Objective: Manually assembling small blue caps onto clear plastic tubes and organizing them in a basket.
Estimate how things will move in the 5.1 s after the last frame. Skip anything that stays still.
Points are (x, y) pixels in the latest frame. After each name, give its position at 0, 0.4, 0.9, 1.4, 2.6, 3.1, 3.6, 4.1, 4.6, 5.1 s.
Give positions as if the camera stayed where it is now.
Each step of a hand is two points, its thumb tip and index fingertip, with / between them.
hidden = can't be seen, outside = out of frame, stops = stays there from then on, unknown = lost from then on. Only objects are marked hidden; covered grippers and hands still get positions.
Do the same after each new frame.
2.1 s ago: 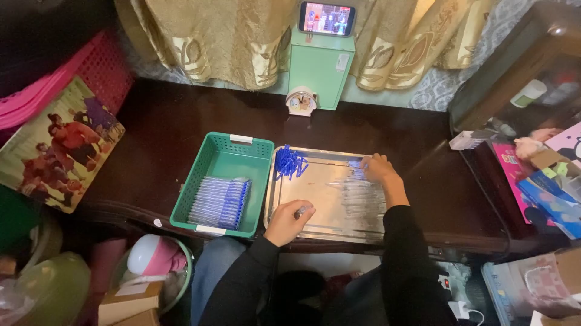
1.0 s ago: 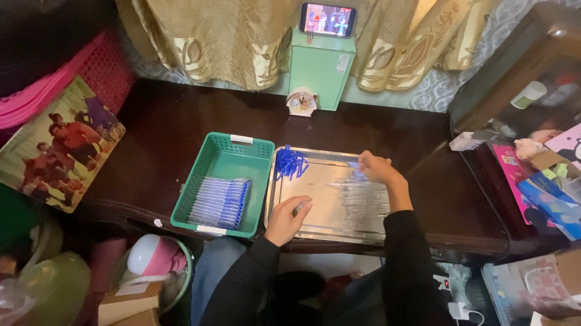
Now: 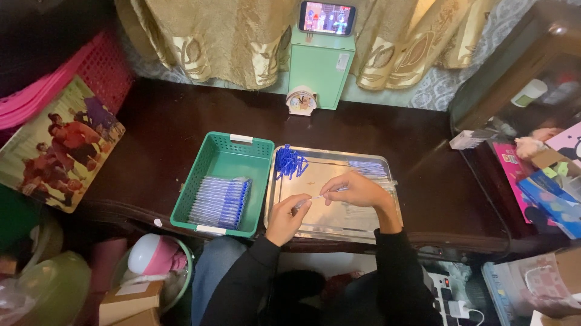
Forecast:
small blue pen cap: (304, 167) (304, 167) (304, 167) (304, 167) (305, 177) (312, 181) (314, 201) (315, 202) (314, 206) (309, 209)
right hand: (331, 197)/(321, 197) (326, 202)/(316, 197) (325, 202)/(316, 191) (323, 192)/(317, 184) (311, 177)/(310, 175) (320, 187)/(318, 187) (323, 202)/(316, 204) (320, 203)/(316, 206) (317, 204)/(312, 203) (316, 209)/(305, 199)

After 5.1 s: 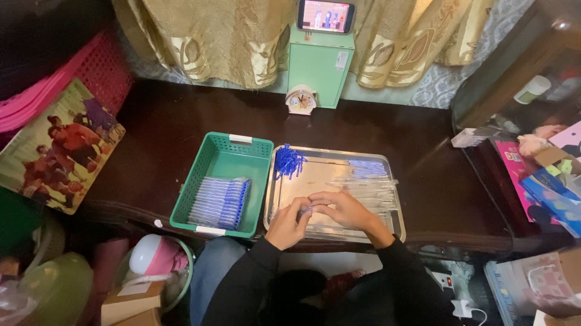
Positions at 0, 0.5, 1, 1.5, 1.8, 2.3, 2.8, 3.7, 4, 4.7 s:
clear plastic pen tube: (303, 211) (305, 211) (304, 206) (255, 197) (224, 192) (224, 192) hidden hidden hidden hidden
small blue pen cap: (310, 208) (311, 207) (313, 205) (272, 196) (240, 192) hidden hidden hidden hidden hidden
left hand: (311, 214)/(310, 206) (312, 214)/(310, 208) (307, 208)/(307, 204) (250, 203)/(258, 197) (219, 200)/(223, 198) (219, 201)/(219, 204) (216, 202)/(218, 205) (216, 202)/(220, 201) (215, 201)/(220, 201) (268, 209)/(265, 214)
right hand: (316, 209)/(306, 199) (317, 210)/(307, 198) (322, 203)/(313, 192) (319, 211)/(312, 194) (317, 208)/(310, 199) (318, 207)/(312, 202) (320, 206)/(312, 201) (321, 204)/(314, 201) (321, 204)/(315, 200) (329, 193)/(322, 189)

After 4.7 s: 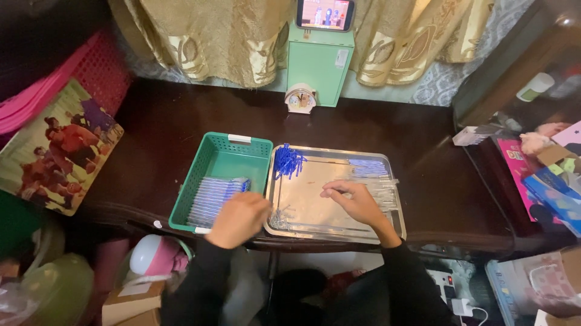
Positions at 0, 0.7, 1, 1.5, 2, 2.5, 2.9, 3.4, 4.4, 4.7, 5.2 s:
clear plastic pen tube: hidden hidden hidden hidden hidden (313, 205) (298, 196) (298, 199) stops
left hand: (267, 208)/(264, 213) (370, 217)/(365, 214) (369, 216)/(365, 211) (372, 216)/(369, 210) (354, 224)/(355, 221) (311, 210)/(319, 205) (305, 198)/(310, 191) (306, 199)/(310, 193) stops
right hand: (328, 192)/(321, 188) (336, 186)/(330, 182) (335, 187)/(329, 183) (334, 188)/(327, 184) (336, 185)/(330, 183) (319, 210)/(315, 204) (301, 227)/(306, 219) (296, 228)/(298, 221) (293, 222)/(296, 215) stops

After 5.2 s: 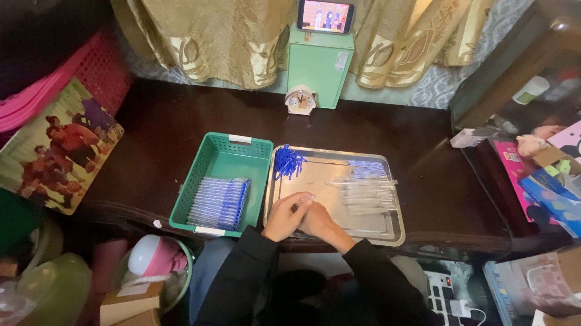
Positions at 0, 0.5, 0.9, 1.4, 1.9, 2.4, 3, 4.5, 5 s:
left hand: (310, 202)/(313, 197) (303, 198)/(307, 194) (302, 198)/(308, 192) (303, 199)/(309, 193) (304, 200)/(309, 194) (303, 200)/(309, 194) (302, 200)/(308, 195) (304, 202)/(304, 186) (303, 201)/(304, 185)
right hand: (292, 222)/(297, 214) (302, 215)/(304, 207) (301, 215)/(298, 206) (294, 223)/(298, 224) (295, 223)/(302, 225) (298, 224)/(296, 222) (304, 224)/(300, 225) (312, 188)/(309, 182) (315, 187)/(316, 182)

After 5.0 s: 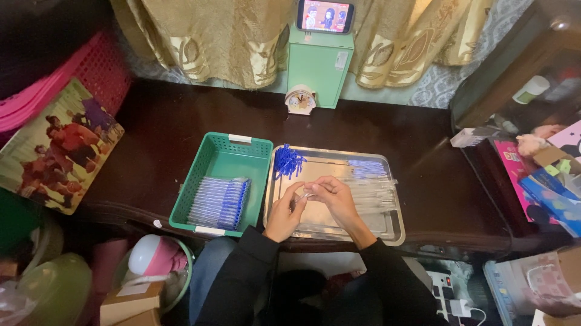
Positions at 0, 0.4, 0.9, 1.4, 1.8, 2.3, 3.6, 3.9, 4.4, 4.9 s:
thin blue ink refill: hidden hidden hidden hidden hidden (360, 164) (339, 185) (331, 189) (329, 191) hidden
left hand: (303, 200)/(303, 185) (303, 201)/(303, 185) (308, 200)/(310, 194) (311, 203)/(312, 198) stops
right hand: (315, 186)/(316, 182) (310, 191)/(311, 186) (335, 177)/(332, 171) (368, 169)/(366, 163) (368, 167)/(365, 165) (367, 166)/(365, 167) (339, 194)/(333, 190) (335, 195)/(330, 191) (328, 198)/(322, 193) (328, 197)/(320, 186)

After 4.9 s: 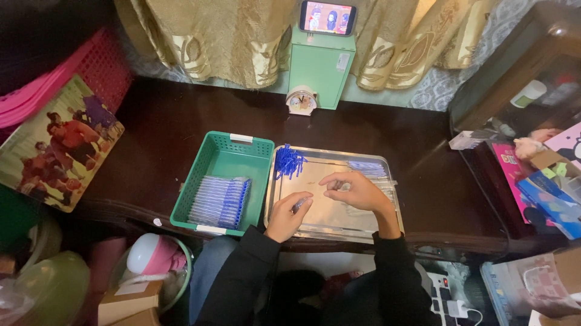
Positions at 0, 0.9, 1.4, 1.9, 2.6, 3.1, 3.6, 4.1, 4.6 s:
small blue pen cap: hidden hidden hidden (301, 155) (317, 176) (320, 196) (318, 198) (317, 202) (313, 205)
right hand: (329, 196)/(321, 186) (306, 160)/(306, 155) (301, 155)/(302, 154) (302, 156)/(304, 155) (324, 176)/(322, 174) (324, 197)/(323, 194) (323, 200)/(321, 196) (321, 202)/(321, 198) (319, 209)/(316, 203)

